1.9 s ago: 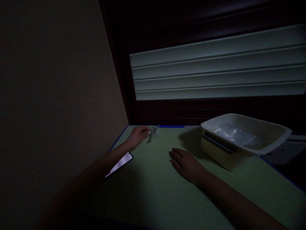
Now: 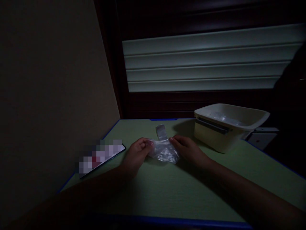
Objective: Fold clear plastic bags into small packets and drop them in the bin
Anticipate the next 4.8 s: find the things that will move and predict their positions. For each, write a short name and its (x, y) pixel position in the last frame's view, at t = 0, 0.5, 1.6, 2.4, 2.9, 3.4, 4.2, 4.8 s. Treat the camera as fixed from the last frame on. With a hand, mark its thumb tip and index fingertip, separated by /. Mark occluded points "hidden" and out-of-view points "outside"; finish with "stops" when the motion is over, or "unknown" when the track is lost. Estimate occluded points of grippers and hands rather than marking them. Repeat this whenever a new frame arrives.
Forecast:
clear plastic glove-shaped bag: (164, 151) (156, 154) (171, 163) (163, 158) (170, 152) (170, 146) (166, 142) (157, 145)
left hand: (155, 143)/(152, 144) (153, 138)/(149, 149) (164, 154)/(160, 149) (155, 146)/(152, 146) (143, 131)/(144, 141) (163, 156)/(159, 140) (151, 138)/(148, 142) (146, 135)/(148, 142)
right hand: (169, 138)/(172, 147) (163, 153)/(162, 149) (170, 136)/(171, 148) (166, 145)/(166, 144) unknown

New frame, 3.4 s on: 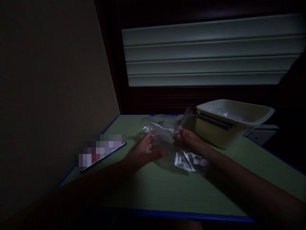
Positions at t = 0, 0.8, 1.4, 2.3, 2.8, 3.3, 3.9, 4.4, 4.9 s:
clear plastic glove-shaped bag: (171, 142) (167, 137) (157, 140) (169, 154) (158, 148) (165, 155) (169, 158) (164, 152) (166, 148)
left hand: (164, 151)/(160, 135) (151, 133)/(149, 137) (146, 130)/(148, 137) (160, 139)/(159, 150) (154, 134)/(153, 140) (166, 160)/(173, 152) (159, 140)/(156, 134) (152, 134)/(147, 137) (152, 134)/(148, 137)

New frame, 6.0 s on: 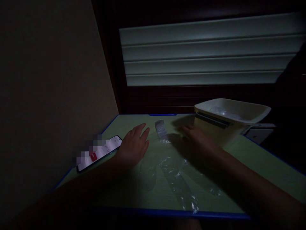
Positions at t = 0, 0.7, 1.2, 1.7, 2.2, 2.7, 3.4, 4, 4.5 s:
clear plastic glove-shaped bag: (168, 164) (171, 161) (168, 156) (170, 157) (176, 159) (176, 155) (175, 152) (171, 153) (169, 153)
left hand: (148, 143)/(151, 132) (161, 163)/(156, 144) (160, 158)/(152, 141) (159, 161)/(158, 146) (158, 165)/(160, 147) (158, 166)/(160, 148) (156, 171)/(161, 165) (160, 161)/(156, 165) (158, 157)/(154, 160)

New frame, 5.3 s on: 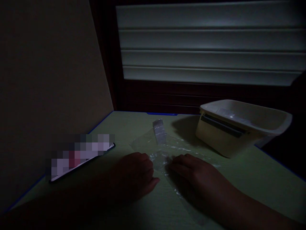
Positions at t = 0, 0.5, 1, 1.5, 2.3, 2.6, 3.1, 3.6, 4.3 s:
clear plastic glove-shaped bag: (165, 161) (165, 158) (168, 166) (168, 163) (167, 164) (166, 164) (165, 166) (165, 169) (163, 162)
left hand: (155, 178)/(147, 178) (155, 182)/(151, 177) (155, 178)/(151, 175) (154, 180)/(152, 181) (156, 180)/(154, 183) (155, 178)/(152, 183) (156, 175)/(150, 179) (155, 172)/(152, 170) (157, 190)/(152, 182)
right hand: (177, 174)/(168, 174) (171, 181)/(158, 170) (180, 169)/(175, 173) (182, 206)/(178, 202) (179, 191)/(180, 194) (182, 193)/(180, 185) (182, 196)/(178, 179) (177, 168)/(175, 166) (171, 188)/(163, 185)

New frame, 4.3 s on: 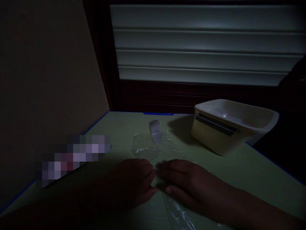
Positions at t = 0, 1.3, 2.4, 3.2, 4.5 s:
left hand: (153, 191)/(148, 182) (154, 194)/(150, 188) (154, 187)/(146, 189) (155, 201)/(146, 194) (155, 196)/(147, 193)
right hand: (166, 188)/(159, 185) (180, 210)/(177, 214) (170, 190)/(164, 189) (165, 167)/(169, 165) (171, 163)/(164, 163)

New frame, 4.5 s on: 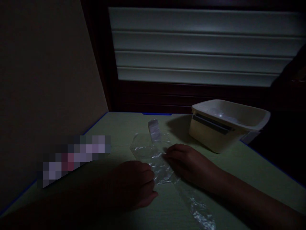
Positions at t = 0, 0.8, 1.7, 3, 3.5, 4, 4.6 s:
clear plastic glove-shaped bag: (159, 165) (158, 164) (158, 163) (157, 163) (153, 162) (154, 157) (156, 163)
left hand: (155, 193)/(147, 190) (153, 185)/(148, 183) (153, 189)/(148, 187) (156, 202)/(144, 192) (154, 205)/(149, 190) (153, 200)/(151, 186) (154, 194)/(149, 187)
right hand: (170, 161)/(164, 161) (171, 166)/(167, 169) (172, 195)/(169, 204) (164, 181)/(167, 185) (162, 172)/(164, 163) (168, 176)/(151, 174) (172, 160)/(168, 163)

